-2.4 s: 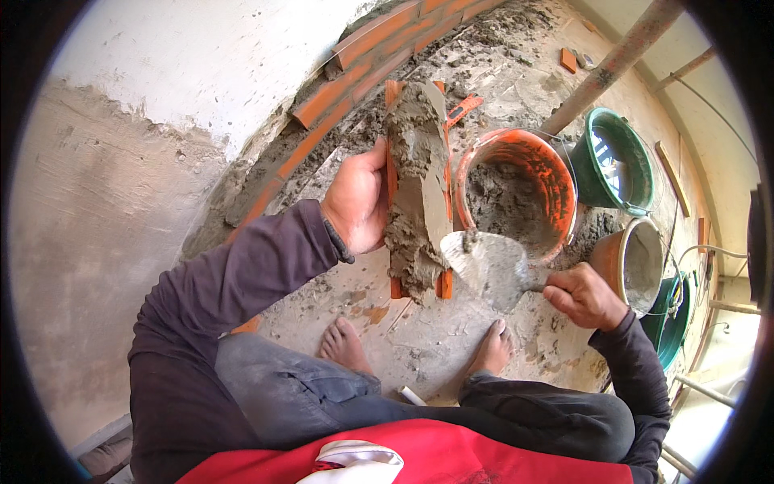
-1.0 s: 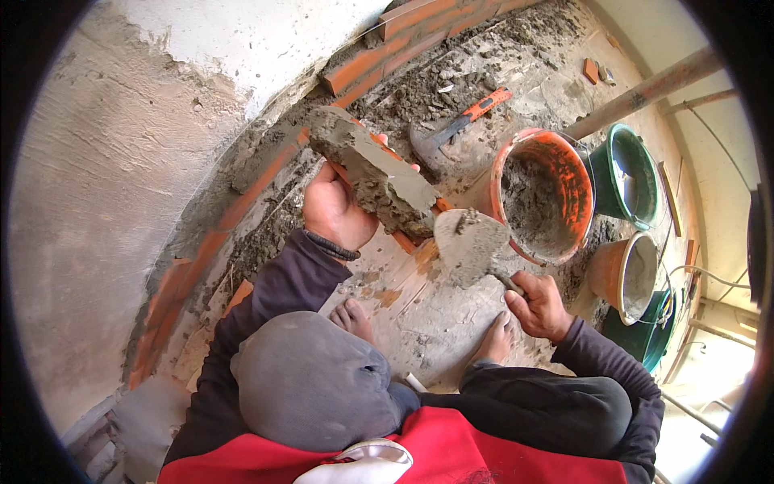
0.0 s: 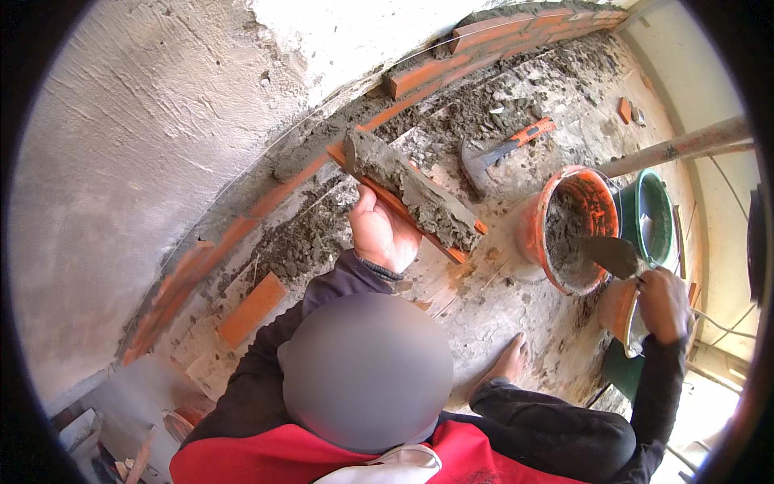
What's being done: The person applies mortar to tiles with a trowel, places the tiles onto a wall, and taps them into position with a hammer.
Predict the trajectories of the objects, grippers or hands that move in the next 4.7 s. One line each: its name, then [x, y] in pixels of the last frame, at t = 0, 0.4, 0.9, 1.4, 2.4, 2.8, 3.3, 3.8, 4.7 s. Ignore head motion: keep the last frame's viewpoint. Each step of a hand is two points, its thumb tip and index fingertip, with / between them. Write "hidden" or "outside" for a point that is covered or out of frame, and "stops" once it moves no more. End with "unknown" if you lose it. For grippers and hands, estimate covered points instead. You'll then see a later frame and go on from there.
long orange brick tile: [409, 195] [395, 185] [384, 191] [344, 170] [345, 146] [338, 143] [335, 137] [331, 131] [333, 130]
wooden-handled trowel: [626, 264] [582, 261] [592, 267] stops
left hand: [364, 175]/[400, 156] [353, 178]/[383, 149] [333, 194]/[370, 162] [257, 203]/[287, 184] [285, 191]/[302, 181] [282, 186]/[300, 176] [272, 177]/[299, 167] [283, 155]/[294, 170] [285, 145]/[305, 152]
right hand: [645, 289]/[644, 284] [587, 272]/[590, 240] [441, 243]/[453, 185] [421, 176]/[407, 128] [392, 129]/[394, 109] [385, 115]/[389, 106] [380, 108]/[386, 106] [373, 109]/[381, 102] [461, 186]/[479, 161]

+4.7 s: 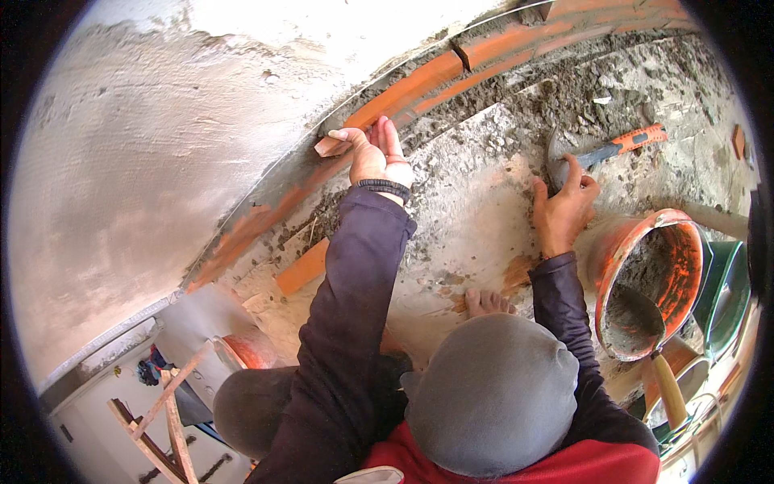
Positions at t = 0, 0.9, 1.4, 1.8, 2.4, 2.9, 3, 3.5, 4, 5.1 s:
orange-handled claw hammer: [606, 151] [490, 232] [454, 225] [440, 229] [429, 228] [441, 229] [450, 224] [448, 218] [456, 218] [491, 209]
left hand: [334, 118]/[362, 120] [342, 111]/[375, 123] [354, 107]/[383, 130] [329, 130]/[352, 143] [327, 131]/[347, 145] [322, 130]/[349, 139] [321, 130]/[349, 139] [319, 131]/[330, 140] [324, 131]/[330, 139] [319, 135]/[325, 144]
right hand: [542, 181]/[567, 157] [488, 315]/[506, 314] [478, 310]/[490, 301] [475, 313]/[487, 302] [475, 310]/[481, 295] [480, 314]/[493, 300] [481, 313]/[496, 299] [479, 313]/[500, 299] [485, 315]/[502, 302] [493, 303]/[510, 294]

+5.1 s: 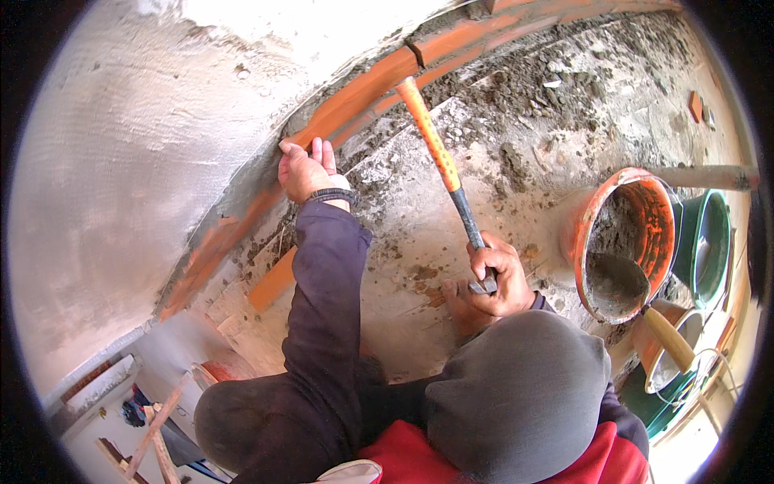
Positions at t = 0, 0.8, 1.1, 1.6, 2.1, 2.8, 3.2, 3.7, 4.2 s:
orange-handled claw hammer: [456, 191] [444, 181] [440, 178] [444, 170] [437, 181] [401, 194] [407, 190] [420, 182] [444, 181]
left hand: [284, 140]/[290, 150] [335, 85]/[358, 106] [330, 82]/[353, 98] [329, 87]/[361, 101] [322, 100]/[355, 112] [273, 142]/[313, 142] [270, 145]/[312, 144] [278, 142]/[309, 146] [309, 113]/[343, 129]
right hand: [470, 287]/[486, 275] [470, 284]/[486, 269] [470, 283]/[485, 266] [470, 279]/[485, 260] [469, 282]/[473, 251] [458, 288]/[438, 217] [457, 286]/[442, 215] [458, 284]/[450, 213] [470, 281]/[469, 209]

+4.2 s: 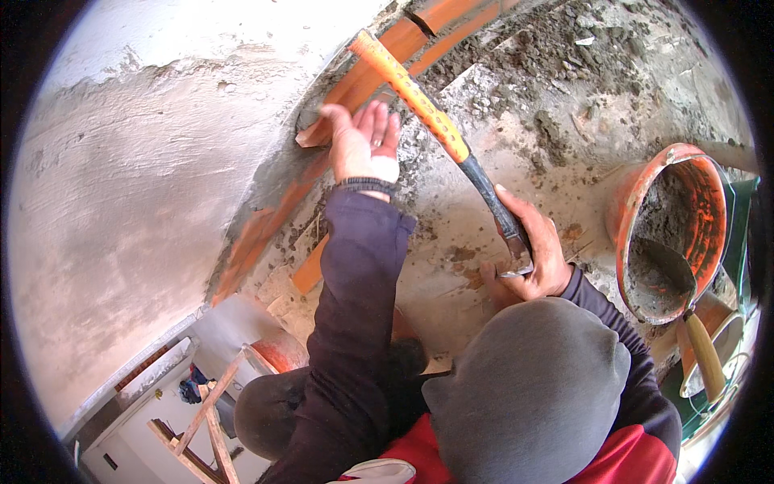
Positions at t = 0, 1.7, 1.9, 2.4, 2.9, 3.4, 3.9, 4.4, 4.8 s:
wooden-handled trowel: [676, 295] [676, 295] [676, 295] [676, 295] [676, 295] [686, 301] [658, 313] [633, 342] [637, 280]
orange-handled claw hammer: [466, 161] [450, 163] [449, 164] [557, 156] [569, 159] stops
left hand: [318, 100]/[361, 109] [293, 141]/[312, 142] [295, 141]/[312, 143] [294, 152]/[305, 154] [306, 377]/[340, 374] [274, 418]/[314, 402] [244, 385]/[267, 392] [247, 375]/[272, 383] [244, 381]/[275, 387]
right hand: [503, 268]/[499, 190] [503, 265]/[488, 191] [501, 264]/[486, 191] [524, 244]/[562, 193] [590, 341]/[557, 270] [698, 339]/[707, 325] [612, 356]/[624, 355] [516, 291]/[520, 275] [574, 345]/[586, 328]

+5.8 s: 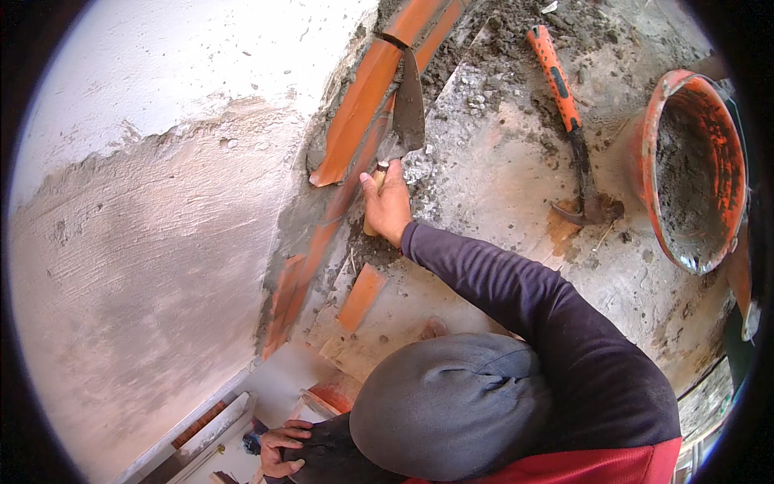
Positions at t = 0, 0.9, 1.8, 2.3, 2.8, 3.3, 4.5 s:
wooden-handled trowel: [405, 128] [390, 187] [478, 139] [468, 114] [395, 136] [438, 111] [412, 118]
left hand: [300, 466]/[301, 445] [308, 482]/[305, 463] [304, 469]/[310, 445] [288, 430]/[296, 403] [312, 417]/[307, 386] [311, 402]/[307, 367] [350, 425]/[346, 386]
right hand: [366, 176]/[381, 166] [349, 235]/[355, 231] [423, 215]/[429, 202] [429, 175]/[433, 170] [361, 174]/[365, 177] [418, 179]/[416, 181] [419, 147]/[411, 166]

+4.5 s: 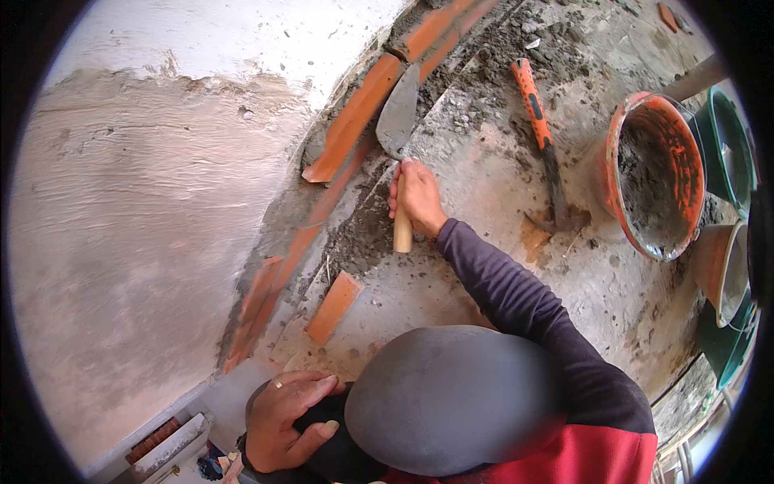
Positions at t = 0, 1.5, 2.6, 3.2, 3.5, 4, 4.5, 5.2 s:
wooden-handled trowel: [398, 133] [665, 231] [532, 144] [407, 130] [387, 129] [389, 126] [405, 129] [389, 143]
left hand: [335, 424]/[332, 378] [368, 433]/[371, 375] [336, 421]/[326, 377] [339, 412]/[332, 365] [336, 409]/[331, 363] [335, 405]/[332, 358] stops
right hand: [404, 158]/[394, 176] [695, 258]/[700, 281] [448, 183]/[460, 170] [368, 174]/[371, 169] [336, 171]/[344, 164] [345, 174]/[349, 170] [376, 195]/[381, 185] [370, 210]/[372, 201]

